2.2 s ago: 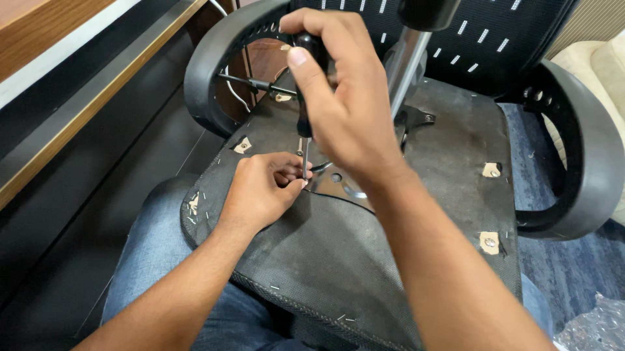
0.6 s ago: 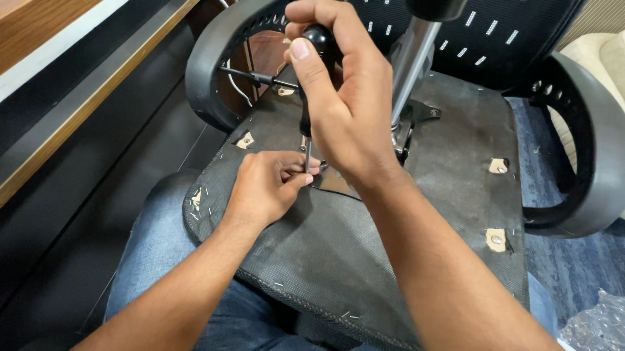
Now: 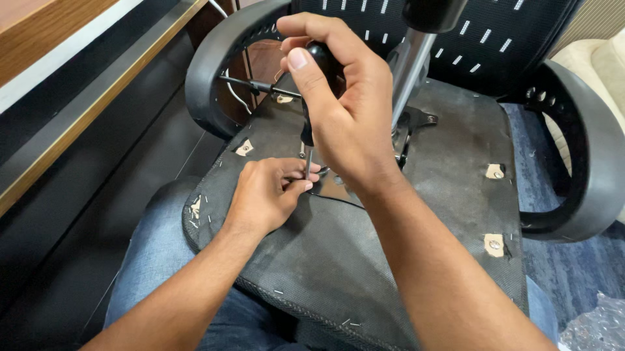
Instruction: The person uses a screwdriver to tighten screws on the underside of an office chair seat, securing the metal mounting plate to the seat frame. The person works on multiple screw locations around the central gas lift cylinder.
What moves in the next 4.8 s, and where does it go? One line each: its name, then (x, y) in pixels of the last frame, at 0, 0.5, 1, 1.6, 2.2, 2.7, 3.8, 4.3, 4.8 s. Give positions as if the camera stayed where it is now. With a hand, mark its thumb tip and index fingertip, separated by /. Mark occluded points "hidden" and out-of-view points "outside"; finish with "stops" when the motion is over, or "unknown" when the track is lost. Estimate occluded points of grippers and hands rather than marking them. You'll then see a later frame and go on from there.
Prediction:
right hand: (293, 56)/(285, 29) (296, 58)/(287, 27) (291, 79)/(294, 38) (291, 67)/(285, 19) (289, 68)/(290, 33) (293, 61)/(301, 29) (282, 67)/(290, 25) (290, 71)/(298, 34) (297, 70)/(307, 33)

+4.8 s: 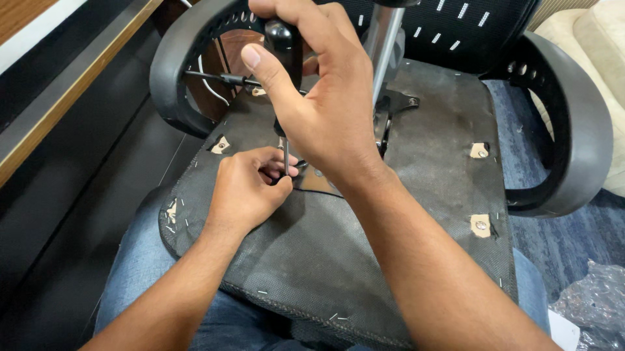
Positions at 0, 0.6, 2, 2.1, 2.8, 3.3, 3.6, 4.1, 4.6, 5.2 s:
black-handled screwdriver: (283, 90) (275, 94) (282, 90) (279, 89) (251, 77) (281, 88) (288, 82) (279, 85) stops
right hand: (257, 52)/(263, 11) (263, 46)/(252, 0) (255, 48)/(260, 10) (256, 47)/(257, 11) (239, 63)/(227, 12) (267, 42)/(273, 5) (257, 45)/(281, 13) (247, 60)/(262, 10) (258, 60)/(267, 15) (253, 50)/outside

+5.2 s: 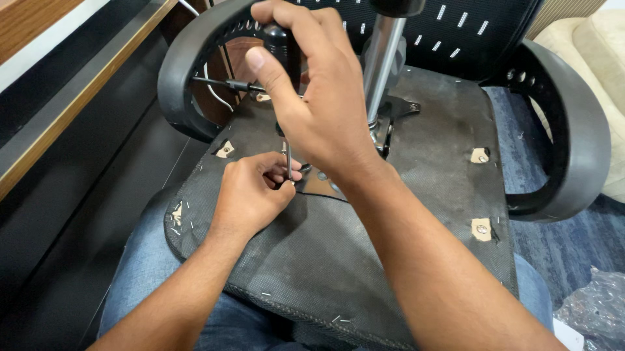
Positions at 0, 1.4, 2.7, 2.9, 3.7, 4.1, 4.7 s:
black-handled screwdriver: (284, 95) (285, 99) (288, 101) (290, 99) (297, 97) (301, 101) (301, 105)
right hand: (257, 59)/(262, 10) (273, 60)/(265, 8) (278, 73)/(268, 9) (265, 74)/(264, 13) (286, 83)/(284, 1) (275, 90)/(287, 21) (276, 85)/(287, 27)

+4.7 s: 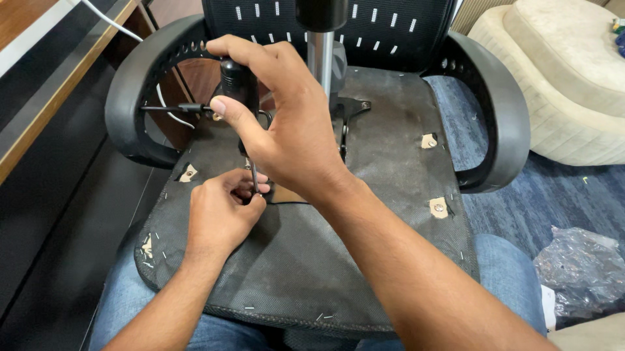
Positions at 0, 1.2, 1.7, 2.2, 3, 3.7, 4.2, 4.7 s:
black-handled screwdriver: (245, 119) (245, 125) (256, 125) (248, 126) (244, 120) (239, 113) (245, 115) (246, 117)
right hand: (217, 104)/(216, 49) (229, 117)/(218, 45) (236, 110)/(239, 49) (226, 112)/(223, 50) (221, 104)/(215, 41) (226, 79)/(207, 33) (218, 81)/(219, 47) (213, 81)/(217, 44)

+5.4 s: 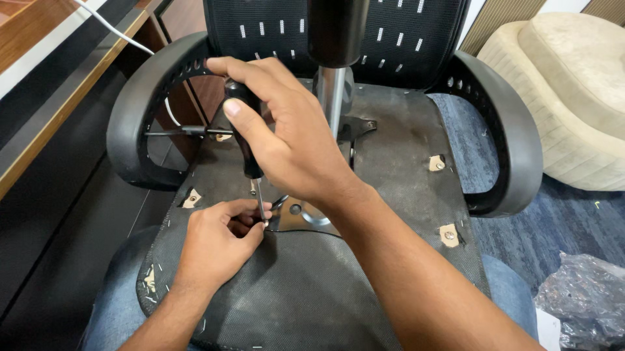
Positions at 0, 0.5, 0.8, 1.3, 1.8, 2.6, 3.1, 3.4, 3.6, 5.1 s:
black-handled screwdriver: (249, 148) (245, 154) (244, 154) (241, 156) (240, 159) (247, 147) (245, 151) (243, 149) (242, 151) (239, 161)
right hand: (229, 108)/(218, 69) (215, 122)/(211, 81) (224, 126)/(204, 80) (224, 132)/(202, 76) (218, 125)/(200, 80) (212, 122)/(221, 78) (212, 125)/(204, 88) (211, 120)/(206, 82) (213, 122)/(208, 83) (205, 131)/(196, 101)

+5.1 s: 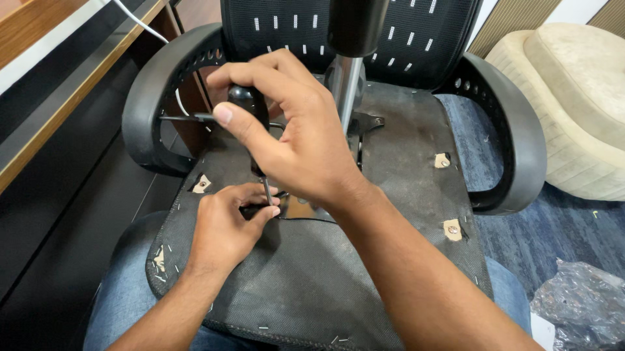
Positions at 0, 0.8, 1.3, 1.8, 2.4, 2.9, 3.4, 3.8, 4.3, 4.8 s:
black-handled screwdriver: (256, 146) (253, 149) (254, 153) (255, 161) (275, 150) (269, 166) stops
silver mounting screw: (259, 179) (259, 179) (259, 179) (259, 179) (259, 179) (258, 186) (264, 206) (266, 209) (263, 207) (255, 199)
left hand: (275, 210)/(273, 190) (278, 210)/(271, 192) (278, 210)/(272, 194) (275, 209)/(271, 192) (245, 191)/(255, 164) (259, 186)/(263, 176) (264, 202)/(265, 192) (265, 205)/(266, 196) (261, 205)/(265, 195) (257, 197)/(260, 189)
right hand: (224, 114)/(217, 85) (231, 120)/(207, 64) (242, 123)/(208, 69) (235, 129)/(205, 69) (255, 119)/(262, 61) (247, 135)/(244, 78) (249, 140)/(243, 90) (247, 142)/(239, 92) (245, 142)/(238, 88) (252, 139)/(246, 81)

